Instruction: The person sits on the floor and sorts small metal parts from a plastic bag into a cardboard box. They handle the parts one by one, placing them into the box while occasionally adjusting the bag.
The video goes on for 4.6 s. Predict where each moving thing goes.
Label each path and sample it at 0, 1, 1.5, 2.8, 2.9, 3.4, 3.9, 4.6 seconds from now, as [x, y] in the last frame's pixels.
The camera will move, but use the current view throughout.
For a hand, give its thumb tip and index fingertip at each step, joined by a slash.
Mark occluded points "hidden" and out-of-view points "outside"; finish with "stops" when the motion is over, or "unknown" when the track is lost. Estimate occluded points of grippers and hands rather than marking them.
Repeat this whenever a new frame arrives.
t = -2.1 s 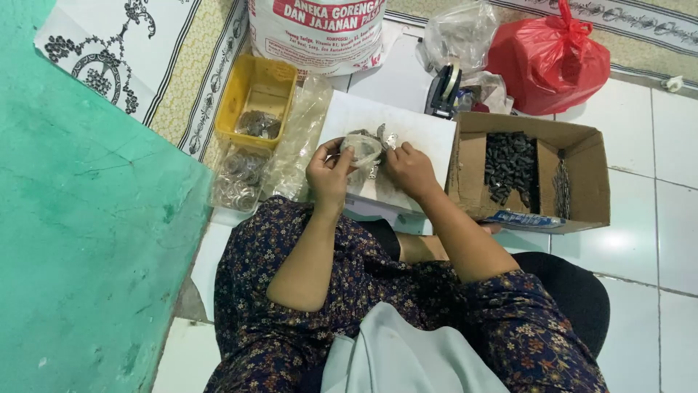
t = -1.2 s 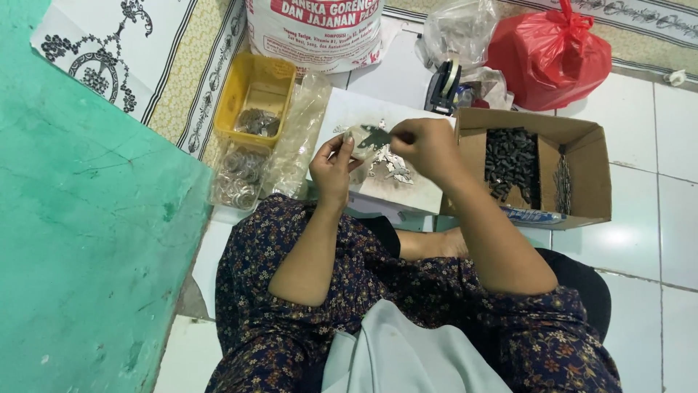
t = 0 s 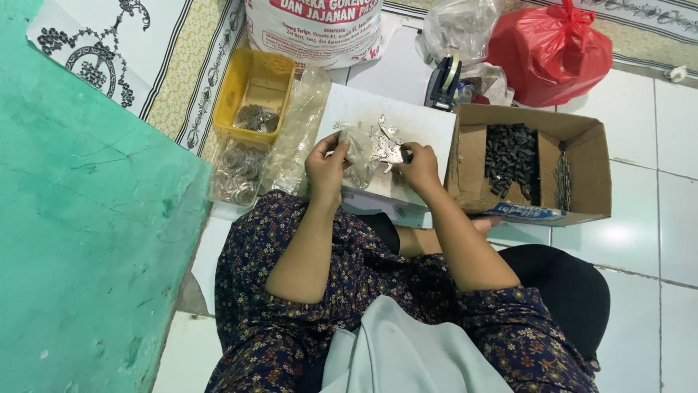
flat silver metal parts: [395, 155] [400, 138] [364, 140] hidden hidden hidden hidden hidden
flat silver metal parts: hidden hidden hidden hidden hidden hidden [385, 132] [370, 138]
left hand: [348, 142]/[344, 136] [351, 140]/[345, 133] [353, 138]/[345, 129] [347, 147]/[343, 155] [347, 145]/[344, 152] [368, 153]/[359, 149] [351, 150]/[342, 141] [361, 145]/[355, 138]
right hand: [395, 165]/[404, 148] [395, 152]/[406, 138] [365, 152]/[366, 129] [381, 150]/[380, 141] [378, 152]/[380, 142] [386, 162]/[379, 142] [393, 147]/[389, 142] [378, 150]/[373, 139]

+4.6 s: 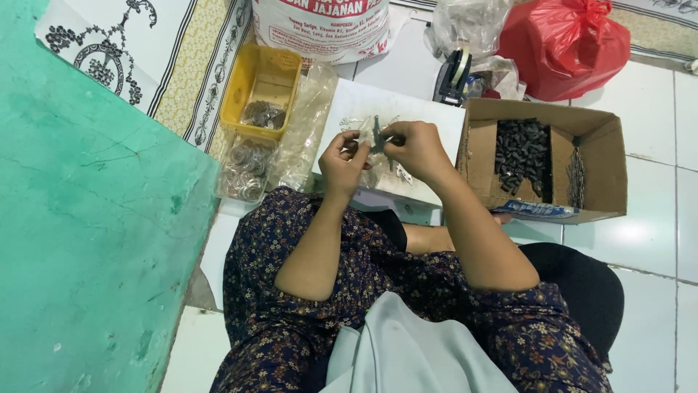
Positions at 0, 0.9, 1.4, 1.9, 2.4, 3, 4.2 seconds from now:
small clear plastic bag: [369, 156] [364, 158] [348, 152] [366, 155] [370, 154] [363, 161] [362, 161]
flat silver metal parts: [377, 135] [362, 138] hidden hidden hidden hidden hidden
flat silver metal parts: hidden hidden hidden [387, 138] [403, 127] [366, 118] [367, 146]
left hand: [368, 143]/[362, 136] [356, 141]/[352, 133] [332, 139]/[329, 132] [357, 136]/[354, 129] [360, 135]/[358, 130] [359, 133]/[358, 127] [359, 141]/[354, 129]
right hand: [385, 148]/[381, 136] [370, 143]/[368, 135] [370, 155]/[381, 128] [388, 153]/[385, 149] [405, 131]/[400, 124] [373, 122]/[370, 113] [377, 148]/[369, 139]

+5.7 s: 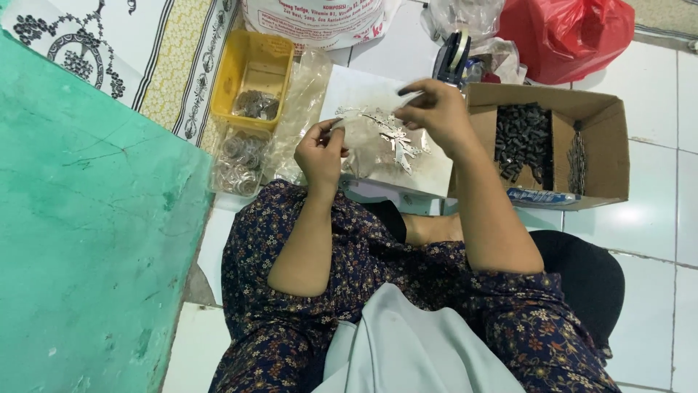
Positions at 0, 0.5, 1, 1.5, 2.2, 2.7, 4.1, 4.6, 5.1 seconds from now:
small clear plastic bag: [356, 147] [326, 132] [326, 135] [359, 139] [368, 136] [367, 136] stops
flat silver metal parts: hidden hidden hidden hidden [399, 123] [411, 103] hidden hidden hidden
left hand: [341, 130]/[340, 123] [303, 124]/[297, 118] [307, 125]/[304, 121] [343, 123]/[340, 116] [357, 122]/[348, 112] [356, 123]/[348, 122] [339, 133]/[343, 124] [348, 123]/[346, 120] [346, 120]/[344, 117]
right hand: [397, 113]/[401, 89] [386, 149]/[401, 116] [341, 137]/[339, 118] [397, 137]/[386, 117] [400, 131]/[396, 85] [403, 103]/[415, 83] [391, 147]/[394, 122] [400, 141]/[391, 129] [403, 149]/[399, 133]

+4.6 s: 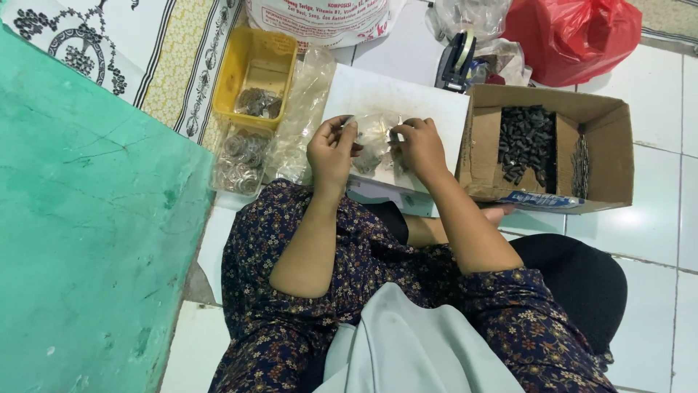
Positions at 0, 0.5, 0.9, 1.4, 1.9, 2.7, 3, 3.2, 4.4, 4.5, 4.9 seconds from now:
small clear plastic bag: [372, 142] [367, 141] [373, 141] [369, 141] [368, 143] [343, 131] [357, 138] [369, 141] stops
flat silver metal parts: hidden [395, 138] [399, 140] [417, 90] [376, 110] hidden hidden hidden hidden hidden hidden
flat silver metal parts: hidden hidden hidden hidden hidden hidden hidden [402, 132] [421, 113] [420, 98] [384, 108]
left hand: [353, 125]/[351, 121] [351, 122]/[349, 118] [358, 124]/[356, 119] [355, 123]/[353, 118] [353, 123]/[354, 119] [319, 120]/[322, 117] [337, 120]/[341, 117] [347, 120]/[349, 119] [364, 126]/[359, 115] stops
right hand: [404, 143]/[395, 130] [407, 150]/[403, 135] [404, 148]/[407, 135] [427, 93]/[436, 80] [387, 111]/[387, 101] [367, 157]/[358, 138] [403, 147]/[396, 140] [401, 148]/[399, 118] [416, 118]/[421, 103] [419, 97]/[431, 81] [384, 107]/[388, 93]

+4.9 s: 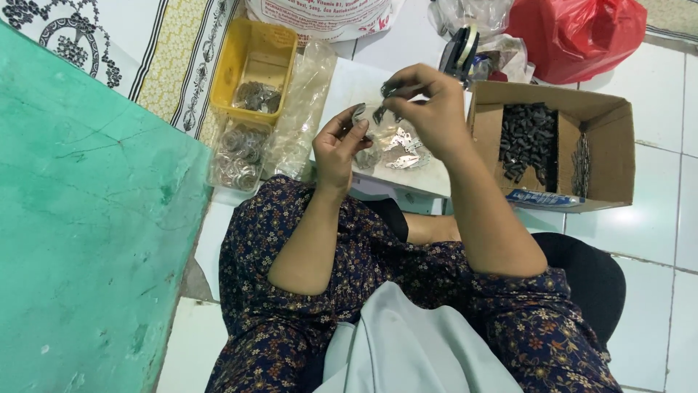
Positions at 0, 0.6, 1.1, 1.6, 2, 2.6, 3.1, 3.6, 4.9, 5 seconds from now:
small clear plastic bag: [374, 138] [364, 132] [343, 123] [356, 126] [363, 131] [372, 132] [369, 133] [372, 135] [344, 134] [344, 134]
flat silver metal parts: hidden hidden hidden [391, 141] [392, 139] [391, 143] [392, 143] [425, 91] hidden hidden
left hand: [364, 122]/[359, 107] [343, 119]/[338, 106] [327, 117]/[322, 103] [343, 118]/[338, 103] [351, 120]/[347, 103] [362, 123]/[357, 104] [360, 122]/[353, 104] [361, 122]/[354, 103] [313, 119]/[304, 113] [312, 120]/[304, 113]
right hand: [385, 102]/[389, 87] [407, 131]/[407, 103] [393, 141]/[391, 115] [400, 148]/[393, 133] [407, 143]/[402, 133] [405, 148]/[401, 135] [405, 149]/[401, 136] [419, 90]/[425, 75] [387, 150]/[389, 142] [387, 149]/[389, 142]

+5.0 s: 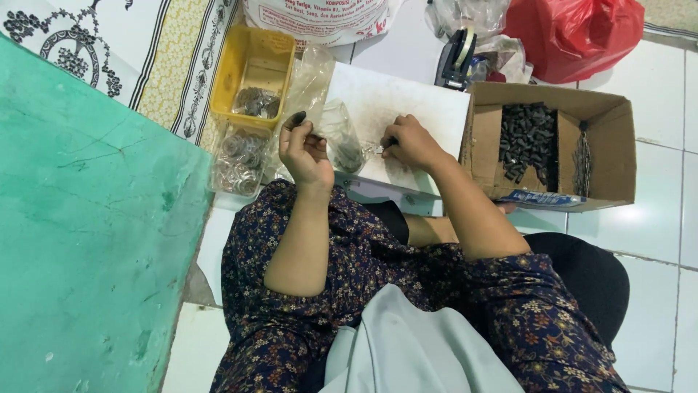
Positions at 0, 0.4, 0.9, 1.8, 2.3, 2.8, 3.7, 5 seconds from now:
small clear plastic bag: [341, 138] [341, 139] [344, 139] [346, 138] [354, 135] [356, 142] [403, 146] [407, 138]
flat silver metal parts: [375, 147] [388, 147] [382, 146] [406, 157] [410, 154] [371, 109] hidden hidden
left hand: [309, 124]/[301, 118] [314, 125]/[308, 119] [317, 124]/[310, 117] [324, 123]/[319, 115] [338, 122]/[333, 112] [348, 128]/[341, 112] [392, 153]/[374, 97] [395, 156]/[390, 138]
right hand: [385, 152]/[387, 145] [405, 147]/[406, 132] [398, 155]/[395, 144] [421, 161]/[416, 147] [417, 155]/[416, 148] [377, 102]/[373, 96] [438, 126]/[429, 119] [444, 92]/[450, 91]

